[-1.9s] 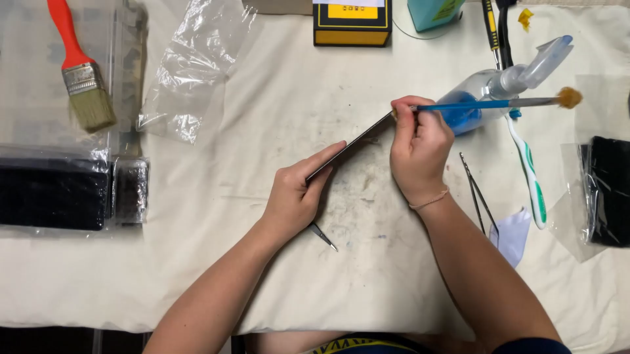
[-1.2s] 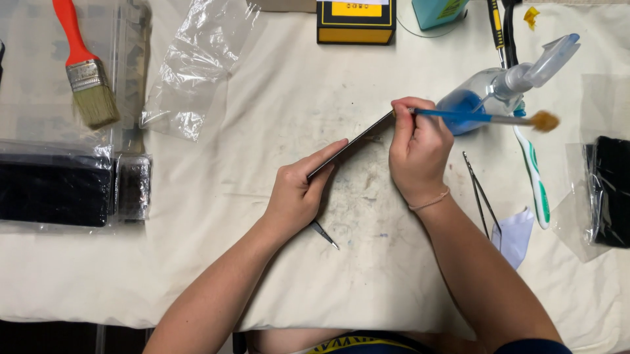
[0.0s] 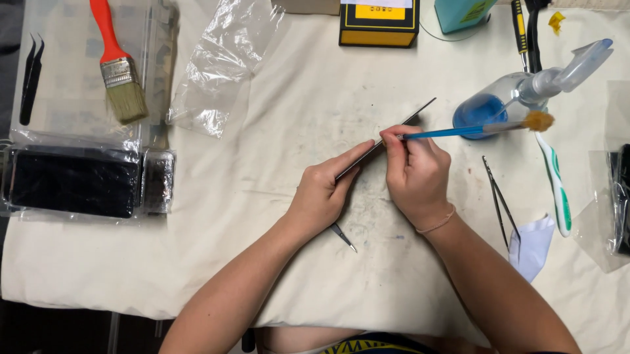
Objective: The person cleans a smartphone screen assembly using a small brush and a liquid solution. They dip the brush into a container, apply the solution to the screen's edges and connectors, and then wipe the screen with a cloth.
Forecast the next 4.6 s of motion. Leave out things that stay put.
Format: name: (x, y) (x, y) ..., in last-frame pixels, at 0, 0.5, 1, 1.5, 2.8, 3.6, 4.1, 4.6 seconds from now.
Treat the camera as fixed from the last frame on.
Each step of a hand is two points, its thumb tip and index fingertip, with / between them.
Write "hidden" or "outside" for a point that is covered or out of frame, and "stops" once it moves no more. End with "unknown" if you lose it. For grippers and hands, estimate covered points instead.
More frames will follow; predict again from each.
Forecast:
smartphone screen assembly: (385, 140) (386, 137) (386, 136) (389, 136) (314, 137) (322, 134) (322, 135) (333, 133)
blue double-ended brush: (458, 131) (432, 158) (402, 179) (441, 149) outside outside outside outside
left hand: (353, 166)/(372, 141) (356, 166)/(373, 142) (354, 167)/(369, 145) (355, 163)/(372, 138) (285, 138)/(272, 108) (285, 117)/(269, 97) (285, 119)/(274, 100) (328, 151)/(273, 85)
right hand: (393, 133)/(387, 136) (372, 149)/(369, 148) (347, 168)/(347, 163) (380, 144)/(377, 142) outside outside outside outside

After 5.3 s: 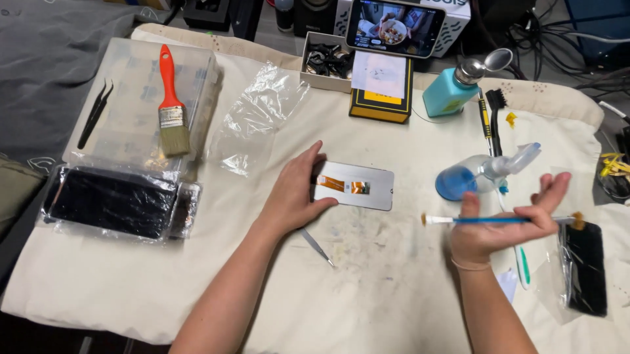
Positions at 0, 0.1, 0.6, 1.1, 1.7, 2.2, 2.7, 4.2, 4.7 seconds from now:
blue double-ended brush: (497, 220) (488, 208) (508, 181) (521, 184) (478, 245) (488, 260) (539, 263) (470, 230) (459, 237)
teal dispenser bottle: (449, 93) (449, 93) (449, 93) (457, 92) (423, 212) (425, 234) (422, 228) stops
metal pump cap with flip lid and tube: (471, 70) (471, 70) (471, 70) (470, 73) (459, 212) (455, 229) (429, 205) (354, 188) (361, 197)
left hand: (339, 204)/(318, 142) (336, 201)/(316, 142) (440, 136)/(420, 94) (468, 108)/(457, 67) (437, 234)/(439, 194) (456, 256)/(458, 211) (429, 226)/(419, 192) (356, 210)/(332, 194) (362, 223)/(336, 202)
right hand: (461, 193)/(521, 212) (439, 183)/(509, 203) (480, 162)/(529, 179) (490, 162)/(539, 186) (438, 217)/(495, 228) (438, 235)/(493, 231) (536, 227)/(510, 199) (456, 232)/(456, 229) (454, 241)/(451, 236)

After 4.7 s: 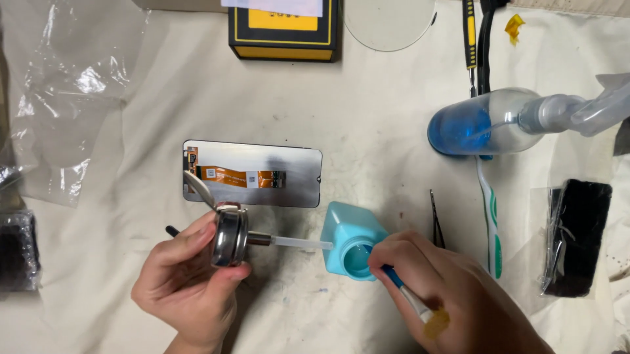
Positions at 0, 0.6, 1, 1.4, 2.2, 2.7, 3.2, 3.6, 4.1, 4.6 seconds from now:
blue double-ended brush: (392, 275) (416, 288) (523, 232) outside (391, 271) (511, 266) outside (481, 259) (449, 236) (449, 235)
metal pump cap with flip lid and tube: (230, 236) (225, 244) (237, 244) (249, 281) (157, 235) (199, 228) (249, 245) (239, 245) (238, 246) (248, 259)
left hand: (242, 271)/(205, 234) (237, 284)/(197, 245) (252, 276)/(208, 249) (274, 298)/(219, 295) (179, 263)/(142, 250) (220, 254)/(178, 246) (269, 267)/(225, 258) (255, 270)/(218, 254) (256, 268)/(215, 254) (267, 279)/(222, 269)
right hand: (386, 279)/(379, 278) (400, 284)/(396, 276) (555, 215)/(535, 214) outside (374, 269)/(382, 274) (540, 238)/(516, 261) outside/(513, 348) (506, 250)/(488, 250) (478, 226)/(460, 232) (476, 227)/(464, 230)

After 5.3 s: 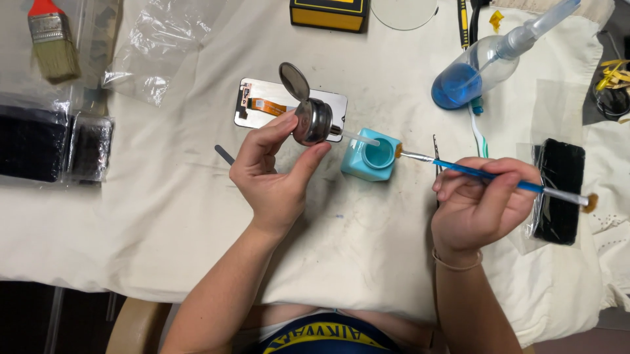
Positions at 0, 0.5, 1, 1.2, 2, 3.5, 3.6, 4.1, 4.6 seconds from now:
smartphone screen assembly: (288, 109) (288, 109) (288, 109) (288, 109) (288, 109) (325, 121) (323, 106) (338, 106) (336, 103)
blue double-ended brush: (487, 176) (500, 156) (504, 160) (510, 164) (510, 165) (488, 180) (488, 181) (386, 125) (356, 149)
teal dispenser bottle: (370, 155) (370, 155) (375, 157) (373, 127) outside (421, 1) stops
metal pump cap with flip lid and tube: (312, 121) (390, 156) (395, 142) (393, 105) outside outside stops
left hand: (323, 146)/(293, 126) (385, 179)/(381, 142) (386, 179)/(382, 129) (391, 144)/(377, 89) (433, 24)/outside (293, 149)/(282, 136) (295, 138)/(289, 126) (308, 143)/(317, 110) (299, 144)/(316, 111)
right hand: (514, 170)/(489, 169) (536, 160)/(513, 155) (541, 162)/(518, 159) (547, 166)/(523, 161) (543, 163)/(511, 165) (483, 160)/(481, 138) (471, 153)/(476, 135) (337, 122)/(333, 128) (303, 135)/(308, 139)

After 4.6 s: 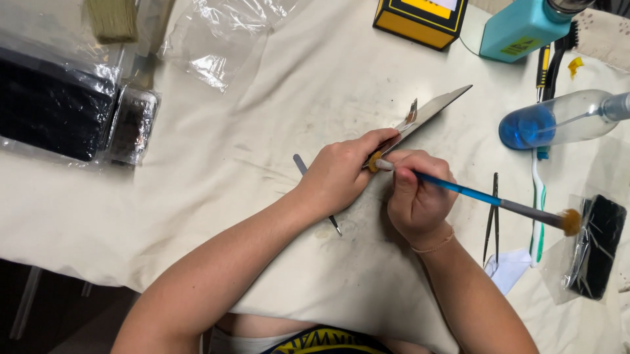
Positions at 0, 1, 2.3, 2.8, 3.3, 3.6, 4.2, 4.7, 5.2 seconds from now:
smartphone screen assembly: (415, 125) (420, 126) (427, 130) stops
blue double-ended brush: (463, 191) (472, 182) (518, 146) (529, 143) (535, 141) (556, 135) (575, 135) (586, 126) (563, 138)
left hand: (367, 161)/(396, 130) (383, 159)/(394, 139) (387, 156)/(399, 139) (383, 156)/(397, 139) stops
right hand: (403, 164)/(398, 165) (423, 149)/(418, 152) (458, 129)/(447, 133) (473, 121)/(460, 125) (484, 120)/(471, 126) (498, 114)/(484, 120) (525, 107)/(509, 112) (535, 108)/(519, 109) (510, 113)/(493, 117)

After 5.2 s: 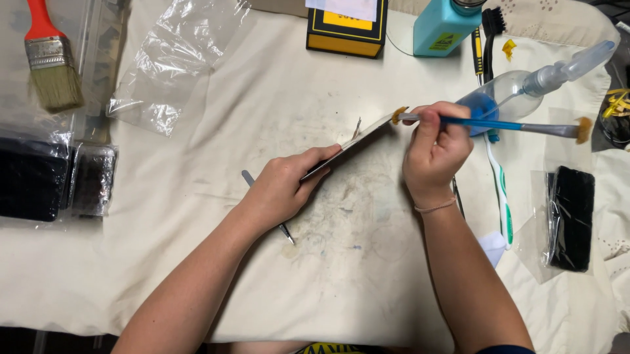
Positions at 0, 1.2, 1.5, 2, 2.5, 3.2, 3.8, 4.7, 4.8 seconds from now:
blue double-ended brush: (484, 123) (445, 133) (434, 146) (410, 159) (405, 157) (385, 180) (376, 192) (371, 190) (393, 167)
right hand: (432, 108)/(422, 113) (393, 127)/(388, 129) (382, 136)/(378, 139) (363, 145)/(361, 147) (350, 150)/(346, 155) (337, 162)/(335, 163) (324, 176)/(323, 174) (326, 170)/(325, 169) (337, 160)/(335, 161)

